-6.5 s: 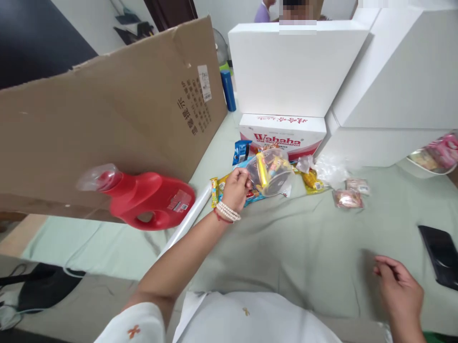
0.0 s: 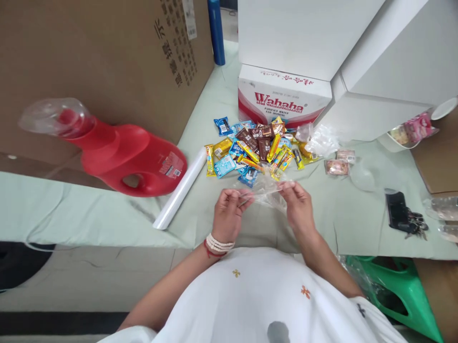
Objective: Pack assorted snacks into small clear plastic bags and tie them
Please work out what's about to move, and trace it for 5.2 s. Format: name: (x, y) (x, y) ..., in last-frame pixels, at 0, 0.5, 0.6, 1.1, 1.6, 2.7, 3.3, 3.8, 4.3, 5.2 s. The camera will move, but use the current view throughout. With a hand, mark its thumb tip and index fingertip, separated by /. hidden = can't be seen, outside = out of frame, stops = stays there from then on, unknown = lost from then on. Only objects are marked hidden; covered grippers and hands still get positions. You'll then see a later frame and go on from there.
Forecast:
clear plastic wrap sheet: (268, 192) (265, 198) (275, 201) (266, 205) (271, 219) (271, 219) (274, 214) (270, 203) (267, 204) (282, 203)
bunch of yellow snack bars: (281, 161) (281, 161) (281, 161) (281, 161) (279, 163) (267, 212) (277, 209) (277, 209) (268, 203) (283, 203)
left hand: (238, 194)/(237, 198) (240, 187)/(240, 178) (261, 212)/(266, 200) (249, 210)/(244, 217) (238, 225)/(251, 217) (235, 226)/(243, 211) (243, 225)/(247, 228) (246, 195)/(244, 191) (244, 195)/(243, 197) (273, 207)/(276, 205)
right hand: (283, 185)/(280, 191) (294, 192)/(298, 195) (297, 195)/(299, 196) (276, 235)/(265, 227) (283, 157)/(286, 164) (275, 217)/(263, 203) (297, 235)/(293, 237) (281, 185)/(282, 178) (279, 214)/(267, 213) (300, 200)/(300, 201)

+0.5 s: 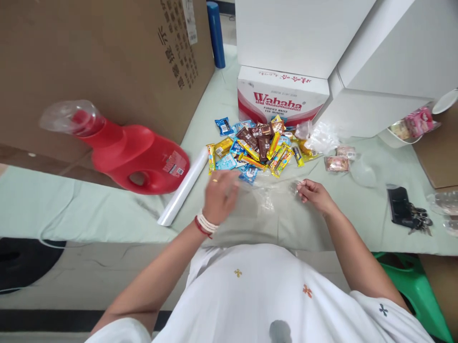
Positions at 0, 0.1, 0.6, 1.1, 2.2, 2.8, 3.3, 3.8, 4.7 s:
clear plastic wrap sheet: (266, 195) (276, 198) (268, 203) (272, 216) (272, 216) (276, 211) (272, 201) (269, 201) (283, 200)
bunch of yellow snack bars: (281, 159) (281, 159) (281, 159) (280, 160) (268, 208) (278, 204) (278, 204) (269, 199) (284, 200)
left hand: (241, 182)/(241, 174) (262, 207)/(267, 195) (250, 206)/(245, 214) (239, 221)/(252, 213) (237, 222)/(245, 207) (245, 221)/(249, 224) (247, 192)/(246, 188) (246, 192)/(244, 194) (274, 204)/(278, 202)
right hand: (295, 188)/(298, 191) (297, 191)/(300, 193) (277, 231)/(266, 223) (283, 154)/(287, 162) (277, 214)/(264, 200) (297, 230)/(294, 232) (281, 182)/(283, 175) (280, 210)/(268, 209) (301, 197)/(301, 197)

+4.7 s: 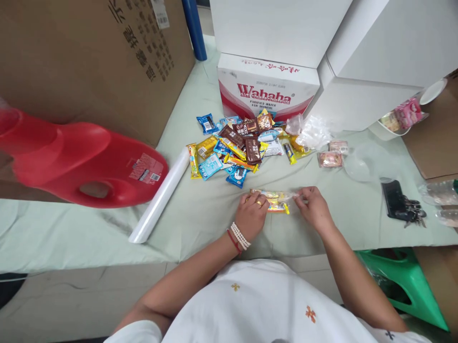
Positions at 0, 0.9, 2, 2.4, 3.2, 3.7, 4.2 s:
clear plastic wrap sheet: (276, 201) (303, 179) (367, 169) hidden hidden hidden hidden
bunch of yellow snack bars: (276, 202) (304, 178) (368, 170) hidden hidden hidden hidden
large pink wrapped snack pack: (330, 159) (330, 159) (326, 156) (353, 164) (362, 166) stops
small pink wrapped snack pack: (339, 147) (339, 147) (339, 147) (339, 147) (342, 132) (361, 160) hidden
clear plastic wrap sheet: hidden hidden hidden hidden (327, 122) (327, 122) (331, 132)
left hand: (266, 207)/(270, 204) (238, 209)/(228, 184) (224, 217)/(226, 207) (219, 217)/(227, 209) (220, 218)/(228, 211) (221, 222)/(230, 211) (219, 216)/(225, 209)
right hand: (294, 197)/(294, 197) (314, 181)/(310, 177) (329, 159)/(322, 155) (359, 165)/(362, 161) (342, 140)/(350, 133) (358, 162)/(362, 159) (343, 151)/(340, 149)

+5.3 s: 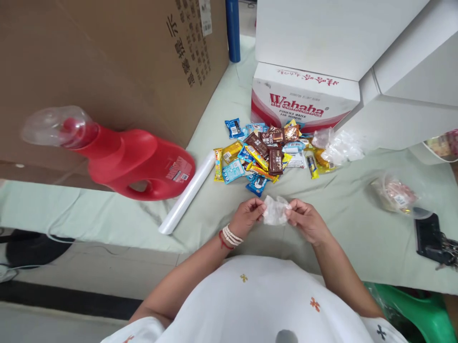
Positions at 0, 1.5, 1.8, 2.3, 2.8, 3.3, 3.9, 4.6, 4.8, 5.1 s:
clear plastic wrap sheet: (276, 211) (264, 200) (264, 212) (267, 218) (270, 215) (283, 218) (278, 217) (275, 226) stops
bunch of yellow and orange snack bars: (263, 172) (263, 172) (263, 172) (263, 172) (263, 172) (263, 172) (263, 172) (267, 178) (271, 148) (254, 155)
left hand: (268, 205)/(263, 211) (259, 206)/(261, 206) (247, 192)/(243, 198) (244, 201)/(239, 207) (238, 211)/(235, 202) (270, 221)/(273, 203) (255, 222)/(257, 205) (254, 233)/(258, 212) stops
right hand: (284, 211)/(288, 214) (269, 200)/(267, 194) (282, 203)/(280, 204) (289, 211)/(291, 205) (286, 197)/(287, 195) (297, 201)/(301, 189) (299, 215)/(301, 201) (267, 184)/(272, 184) (269, 155)/(274, 159) (260, 166)/(261, 159)

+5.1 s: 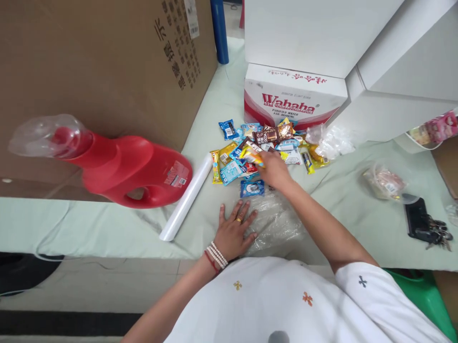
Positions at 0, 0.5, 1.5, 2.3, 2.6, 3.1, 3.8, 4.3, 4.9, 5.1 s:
clear plastic wrap sheet: (276, 221) (276, 221) (276, 221) (272, 211) (276, 213) (276, 214) (278, 208) (284, 207) (279, 211) (278, 210)
bunch of yellow and orange snack bars: (252, 154) (308, 153) (275, 214) (275, 214) (275, 214) (276, 215) (273, 205) (279, 208) stops
left hand: (254, 232)/(258, 212) (256, 233)/(254, 208) (237, 247)/(256, 236) (240, 205)/(240, 210) (244, 208)/(245, 203) (257, 208)/(258, 207) (250, 211)/(249, 215) (267, 203)/(267, 201) (271, 205)/(269, 200) (279, 222)/(276, 205)
right hand: (258, 165)/(259, 158) (305, 162)/(315, 157) (296, 242)/(290, 228) (297, 204)/(304, 213) (279, 201)/(277, 197) (259, 185)/(259, 186) (264, 217)/(256, 215) (306, 200)/(299, 191) (291, 226)/(284, 217) (295, 223)/(283, 220)

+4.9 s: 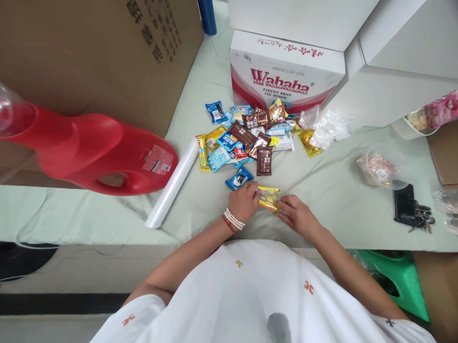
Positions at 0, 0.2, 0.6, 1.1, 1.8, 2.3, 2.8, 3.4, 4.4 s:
clear plastic wrap sheet: (268, 198) (267, 197) (270, 197) (266, 205) (279, 201) (362, 186) (376, 176) (393, 163) (393, 163)
bunch of yellow and orange snack bars: (268, 198) (267, 197) (270, 197) (266, 206) (279, 200) (361, 186) (375, 176) (393, 163) (393, 163)
clear plastic wrap sheet: hidden hidden hidden hidden hidden hidden hidden (323, 138) (274, 192)
left hand: (260, 192)/(259, 187) (268, 209)/(265, 192) (259, 201)/(269, 193) (259, 208)/(270, 200) (277, 199)/(274, 197) (268, 201)/(263, 191) (261, 209)/(260, 200) (224, 213)/(207, 224) (274, 200)/(271, 198)
right hand: (279, 212)/(273, 204) (283, 210)/(272, 207) (289, 209)/(277, 206) (269, 200)/(267, 201) (278, 207)/(276, 190) (355, 180)/(362, 174) unknown

